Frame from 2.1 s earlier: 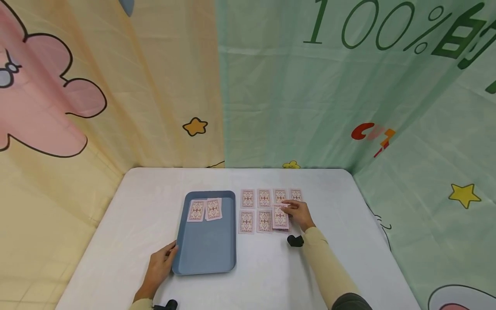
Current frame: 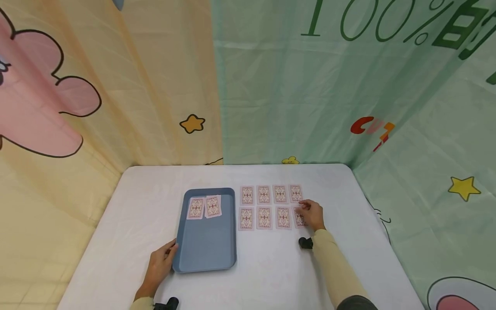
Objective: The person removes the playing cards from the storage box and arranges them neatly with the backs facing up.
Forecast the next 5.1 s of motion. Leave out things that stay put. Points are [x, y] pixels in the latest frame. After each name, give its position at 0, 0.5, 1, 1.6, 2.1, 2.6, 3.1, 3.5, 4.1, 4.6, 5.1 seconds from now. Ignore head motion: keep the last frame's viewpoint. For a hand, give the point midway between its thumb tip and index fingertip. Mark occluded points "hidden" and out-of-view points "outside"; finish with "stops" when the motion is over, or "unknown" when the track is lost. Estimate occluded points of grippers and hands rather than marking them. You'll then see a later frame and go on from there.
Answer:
right hand: [297, 208] [275, 203] [245, 199] [214, 196] [200, 196] [196, 200] [195, 207] [194, 208] [193, 209] [191, 207] [200, 204]

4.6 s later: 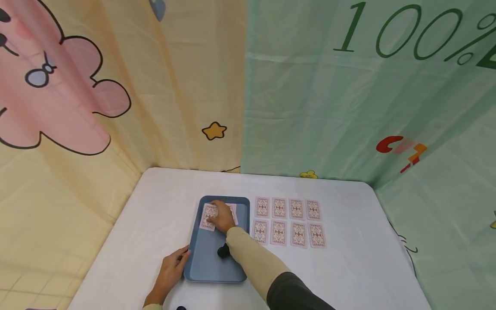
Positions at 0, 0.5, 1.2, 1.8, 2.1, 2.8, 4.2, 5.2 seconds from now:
pink-backed playing card: [209, 217] [215, 219] [239, 218] [262, 214] [276, 213] [313, 210] [332, 210] [332, 211]
right hand: [206, 212] [215, 210] [238, 208] [263, 203] [277, 203] [315, 200] [334, 204] [310, 197]

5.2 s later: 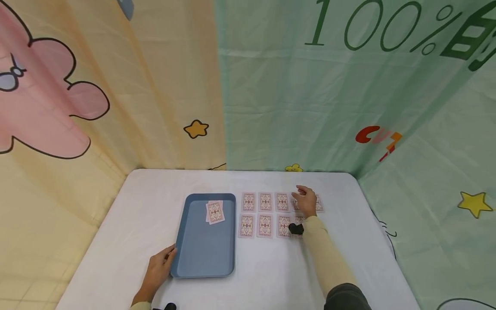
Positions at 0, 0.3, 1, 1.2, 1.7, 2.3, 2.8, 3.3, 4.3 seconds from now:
pink-backed playing card: [212, 211] [212, 211] [212, 211] [212, 211] [212, 211] [212, 211] [207, 214] [206, 219] [207, 222]
right hand: [294, 190] [278, 191] [237, 199] [229, 201] [216, 203] [210, 208] [211, 211] [209, 215] [207, 213]

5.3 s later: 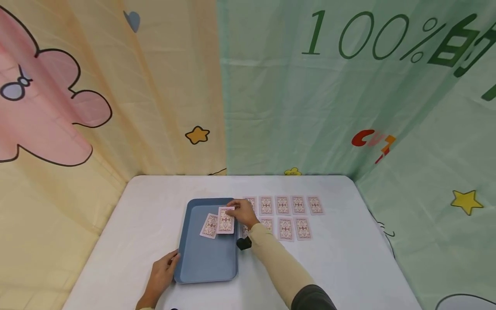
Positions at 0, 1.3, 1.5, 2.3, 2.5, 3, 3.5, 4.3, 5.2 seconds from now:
pink-backed playing card: [226, 220] [282, 216] [290, 217] [317, 225] [323, 228] stops
right hand: [223, 211] [282, 205] [290, 207] [317, 214] [322, 216] [321, 220] [322, 221] [292, 211] [239, 206]

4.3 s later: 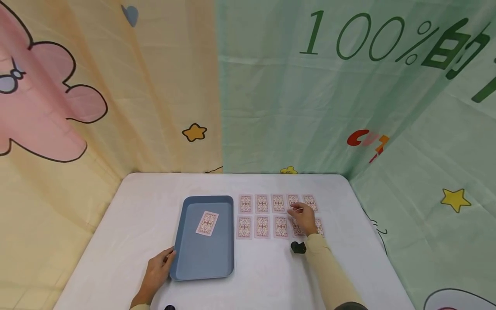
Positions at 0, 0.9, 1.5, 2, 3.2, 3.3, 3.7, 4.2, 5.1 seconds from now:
pink-backed playing card: [207, 223] [207, 223] [207, 223] [207, 223] [207, 225] [207, 224] [206, 226] [205, 227] [232, 227]
right hand: [288, 209] [235, 204] [211, 204] [208, 209] [204, 225] [205, 224] [206, 219] [206, 220] [234, 220]

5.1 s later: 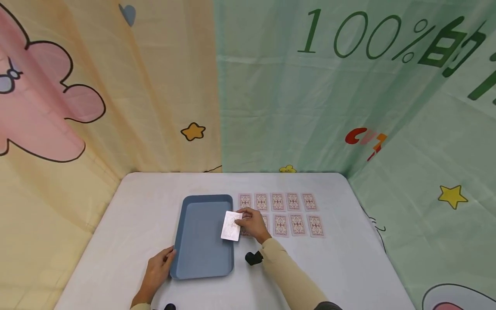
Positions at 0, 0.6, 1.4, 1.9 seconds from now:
pink-backed playing card: [232, 226] [247, 241] [246, 254] [245, 255]
right hand: [233, 219] [249, 232] [246, 246] [246, 247]

